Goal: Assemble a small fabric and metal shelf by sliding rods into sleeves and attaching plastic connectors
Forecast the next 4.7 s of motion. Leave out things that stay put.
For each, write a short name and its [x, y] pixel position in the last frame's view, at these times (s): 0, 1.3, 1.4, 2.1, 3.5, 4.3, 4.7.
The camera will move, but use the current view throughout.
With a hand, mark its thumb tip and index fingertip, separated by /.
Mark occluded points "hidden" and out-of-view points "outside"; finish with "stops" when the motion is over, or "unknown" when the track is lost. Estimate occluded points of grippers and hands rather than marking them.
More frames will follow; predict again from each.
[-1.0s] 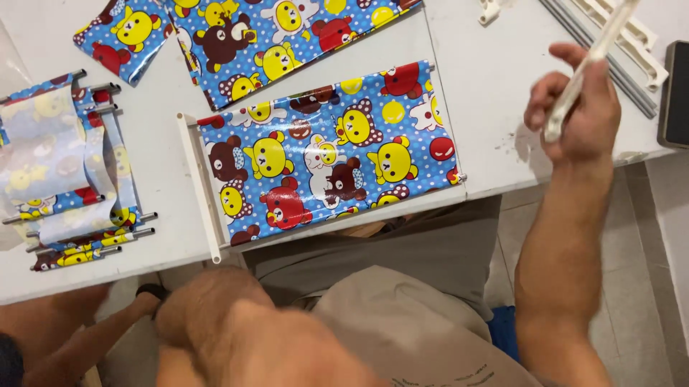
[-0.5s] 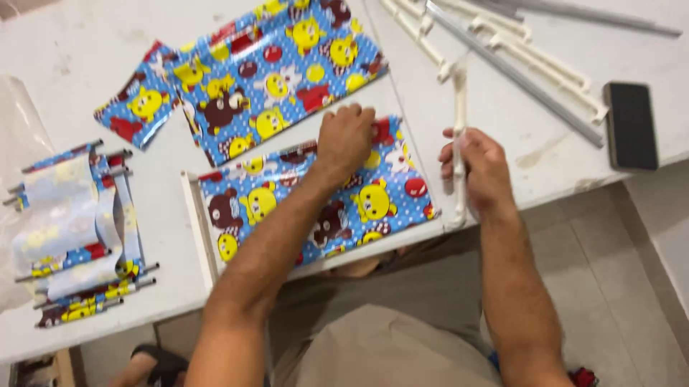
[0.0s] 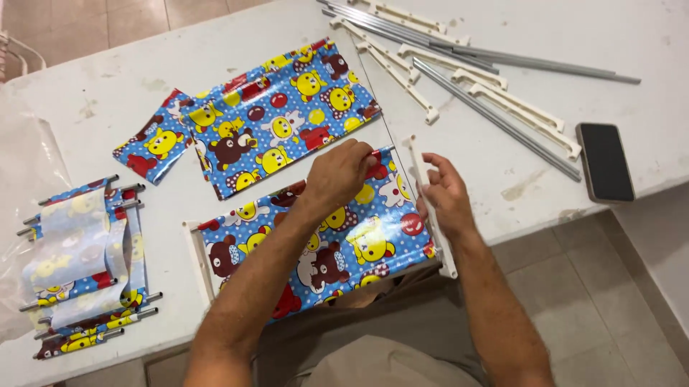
blue bear-print fabric shelf panel with rods: [321, 233] [296, 221] [290, 223] [285, 214] [279, 198] [292, 190] [325, 195]
white plastic connector bar: [431, 206] [397, 197] [392, 191] [389, 177] [384, 153] [396, 153] [431, 167]
left hand: [374, 159]/[369, 158] [364, 160]/[361, 136] [366, 175]/[362, 152] [389, 225]/[393, 219] [391, 213]/[397, 203] [405, 211]/[406, 198] [257, 226]/[227, 212]
right hand: [425, 183]/[422, 156] [403, 206]/[418, 159] [408, 214]/[418, 178] [408, 217]/[406, 183] [407, 192]/[421, 172] [412, 194]/[429, 182] [443, 214]/[447, 171]

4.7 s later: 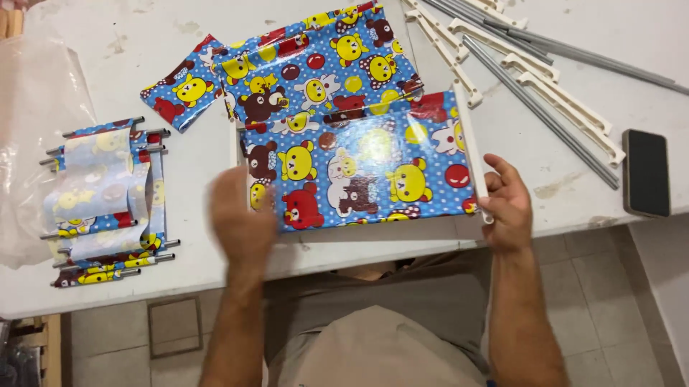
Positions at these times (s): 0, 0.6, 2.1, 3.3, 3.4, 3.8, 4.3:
blue bear-print fabric shelf panel with rods: [357, 167] [369, 153] outside outside outside stops
white plastic connector bar: [473, 153] [518, 138] outside outside stops
left hand: [286, 188]/[258, 170] [231, 207]/[221, 180] [269, 111]/[241, 74] [295, 99]/[293, 107] stops
right hand: [478, 202]/[488, 158] [524, 178]/[495, 160] [436, 79]/[440, 69] [379, 86]/[388, 89] [379, 85]/[388, 88] [375, 86]/[383, 88] [386, 89]/[386, 86]

